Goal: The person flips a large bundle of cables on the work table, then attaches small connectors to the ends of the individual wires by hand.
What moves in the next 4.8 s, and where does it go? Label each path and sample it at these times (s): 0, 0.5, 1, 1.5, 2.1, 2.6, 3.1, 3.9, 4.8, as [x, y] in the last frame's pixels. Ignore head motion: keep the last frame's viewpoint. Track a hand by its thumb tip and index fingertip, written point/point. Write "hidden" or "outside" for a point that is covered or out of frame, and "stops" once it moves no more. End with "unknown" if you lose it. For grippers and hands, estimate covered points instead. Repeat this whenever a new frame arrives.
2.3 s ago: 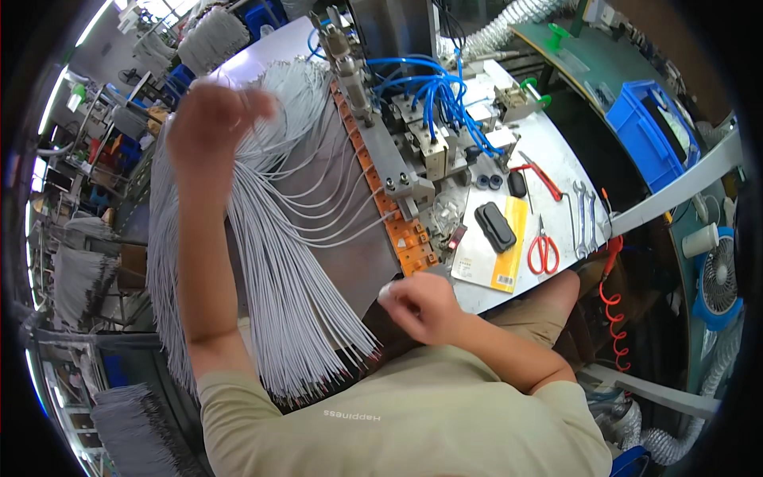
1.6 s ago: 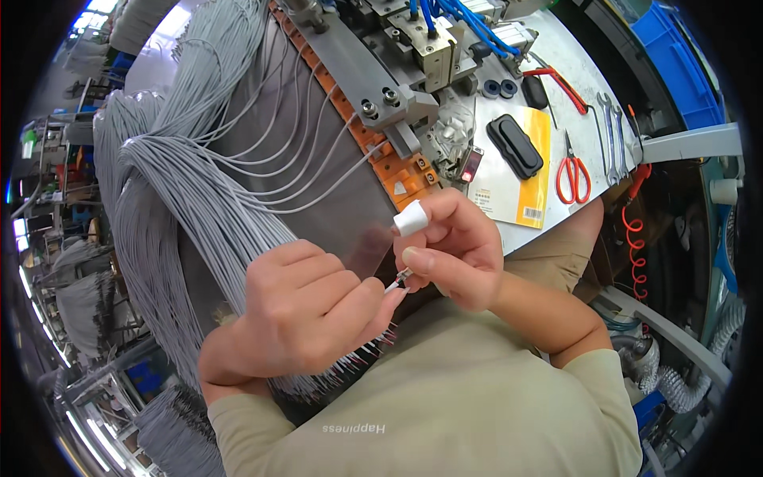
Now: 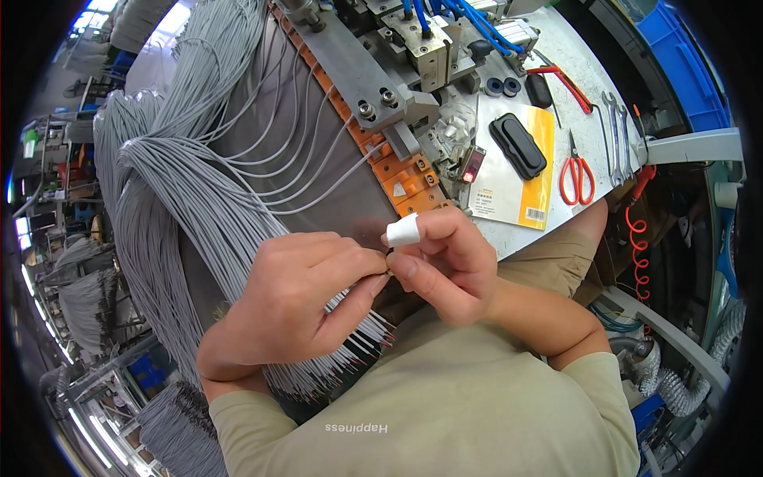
grey cable with metal connector: [389, 265] [384, 259] [368, 262] hidden hidden hidden hidden hidden hidden
grey cable with metal connector: hidden hidden hidden hidden [128, 77] [400, 391] [399, 294] hidden hidden
left hand: [374, 282]/[379, 270] [375, 266]/[368, 259] [360, 269]/[352, 255] [212, 91]/[207, 81] [121, 98]/[119, 93] [386, 372]/[364, 366] [383, 298]/[356, 318] [84, 175]/[88, 159] [346, 321]/[371, 309]
right hand: [400, 265]/[397, 234] [400, 259]/[399, 230] [406, 251]/[398, 221] [392, 263]/[390, 232] [388, 259]/[384, 238] [400, 243]/[395, 223] [412, 252]/[407, 214] [405, 257]/[400, 220] [452, 278]/[455, 271]

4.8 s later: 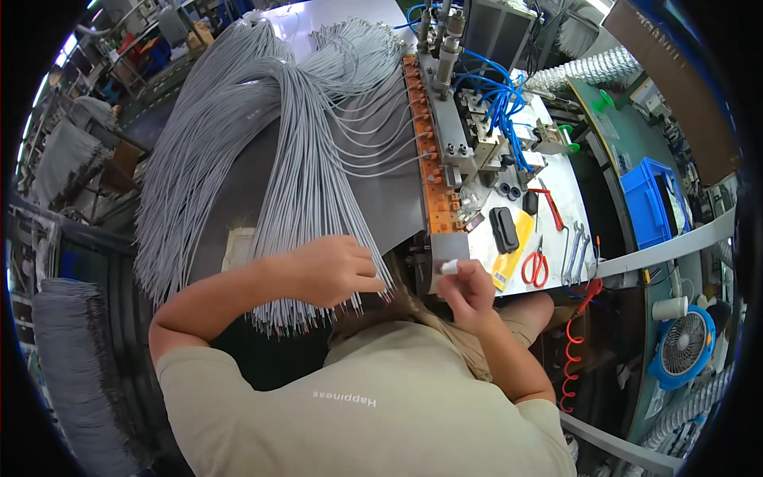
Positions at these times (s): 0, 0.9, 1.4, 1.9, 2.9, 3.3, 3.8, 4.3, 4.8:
small bunch of grey cables: [377, 265] [401, 263] [423, 193] [424, 201] [430, 196] [422, 214] [422, 218] [422, 213] [422, 205]
left hand: [346, 280]/[371, 279] [386, 245]/[397, 241] [431, 212]/[436, 211] [433, 210]/[435, 206] [433, 205]/[437, 195] [427, 223]/[434, 213] [421, 224]/[432, 212] [427, 218]/[435, 205] [430, 214]/[432, 207]
right hand: [441, 277]/[449, 267] [476, 267]/[484, 259] [457, 229]/[463, 226] [444, 218]/[450, 208] [453, 201]/[463, 202] [457, 198]/[459, 207] [457, 199]/[459, 207] [458, 199]/[457, 208] [446, 219]/[449, 211]

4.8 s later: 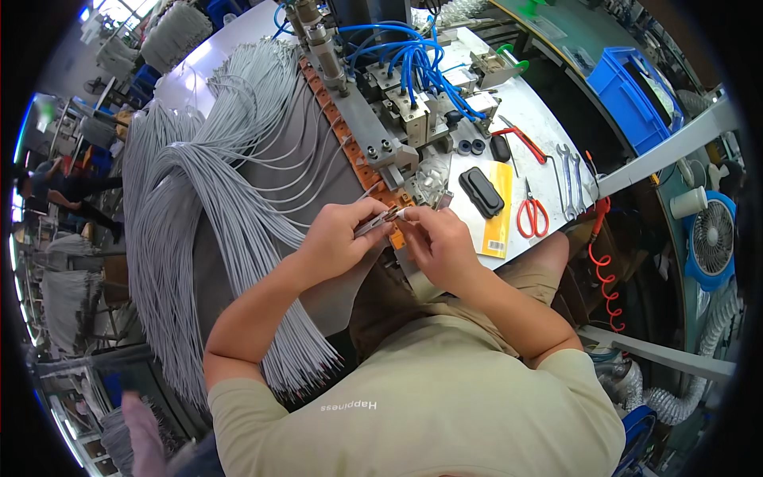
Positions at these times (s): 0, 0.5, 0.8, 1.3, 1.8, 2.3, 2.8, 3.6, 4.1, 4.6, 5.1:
right hand: [405, 226]/[404, 216] [400, 229]/[402, 222] [400, 228]/[407, 223] [415, 192]/[423, 197] [422, 194]/[426, 198] [404, 228]/[405, 218] [401, 232]/[403, 222] [414, 190]/[421, 197] [411, 225]/[416, 222] [404, 226]/[403, 218] [400, 226]/[399, 220]

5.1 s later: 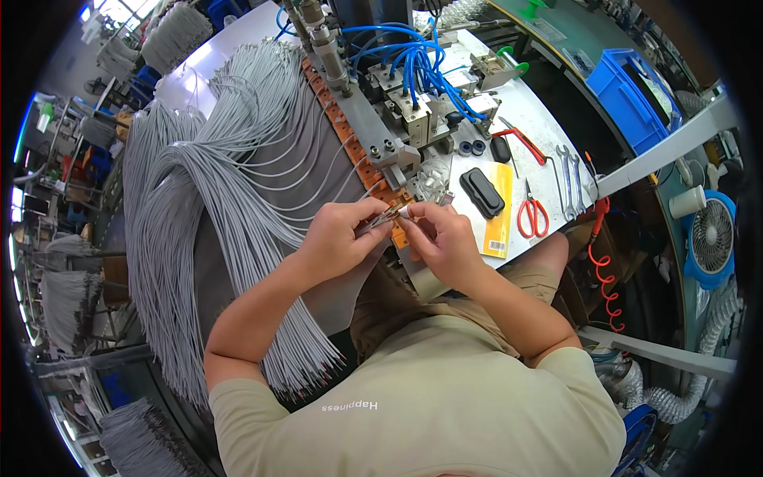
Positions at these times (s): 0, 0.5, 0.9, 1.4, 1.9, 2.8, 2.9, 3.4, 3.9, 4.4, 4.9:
right hand: [402, 225]/[402, 219] [401, 224]/[403, 218] [400, 222]/[407, 216] [416, 192]/[422, 196] [426, 200]/[429, 204] [402, 223]/[410, 219] [402, 217]/[410, 214] [415, 189]/[421, 196] [431, 202]/[435, 206] [407, 221]/[407, 218] [404, 218]/[407, 215]

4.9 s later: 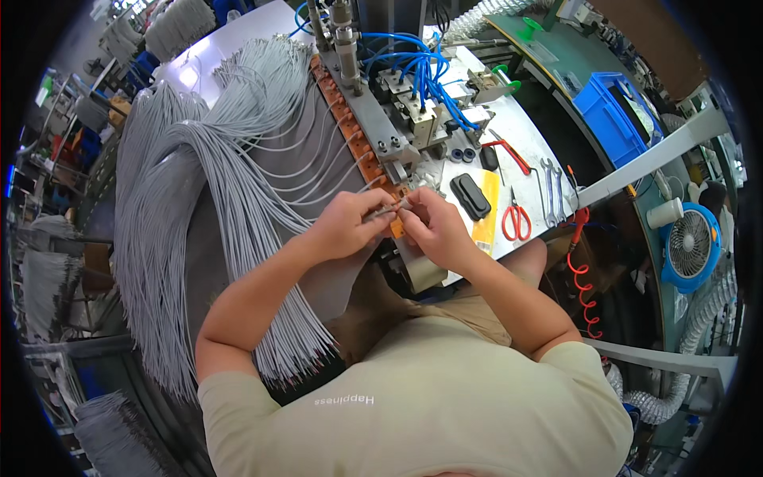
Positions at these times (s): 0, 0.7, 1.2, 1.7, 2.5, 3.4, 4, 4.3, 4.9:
left hand: [391, 216]/[392, 212] [380, 220]/[387, 209] [384, 223]/[394, 208] [387, 217]/[392, 209] [386, 223]/[389, 217] stops
right hand: [401, 212]/[402, 209] [415, 190]/[422, 195] [413, 188]/[413, 201] [407, 220]/[410, 211] [400, 221]/[403, 216] [410, 191]/[415, 200] stops

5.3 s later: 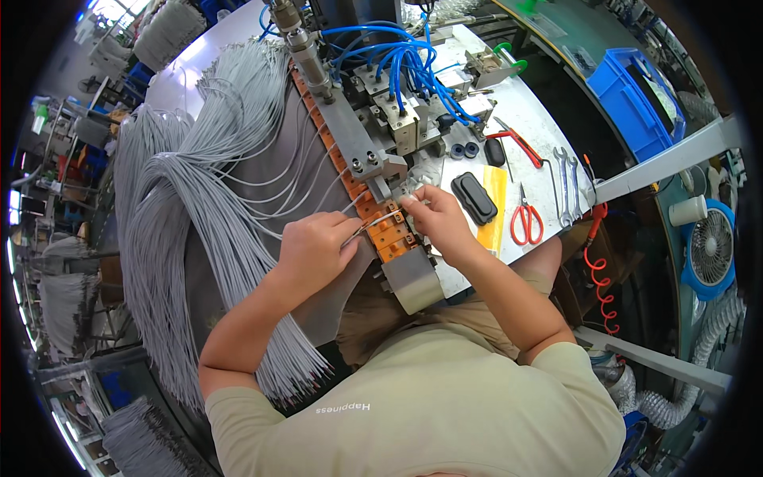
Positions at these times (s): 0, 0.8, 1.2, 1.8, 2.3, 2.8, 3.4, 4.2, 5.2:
small bunch of grey cables: [354, 235] [280, 235] [281, 237] [359, 229] [356, 236] [360, 245] [360, 231] [358, 230] [361, 240]
left hand: [356, 238]/[361, 225] [355, 242]/[359, 234] [357, 244]/[363, 234] [367, 237]/[371, 225] [366, 240]/[365, 224] [369, 245]/[374, 238] [368, 242]/[375, 228] [369, 237]/[374, 223] [369, 246]/[375, 238]
right hand: [403, 200]/[409, 207] [405, 202]/[411, 207] [403, 200]/[409, 207] [393, 241]/[396, 230] [386, 238]/[385, 229] [386, 248]/[391, 235] [406, 203]/[414, 207] [399, 228]/[403, 224] [386, 236]/[395, 231]

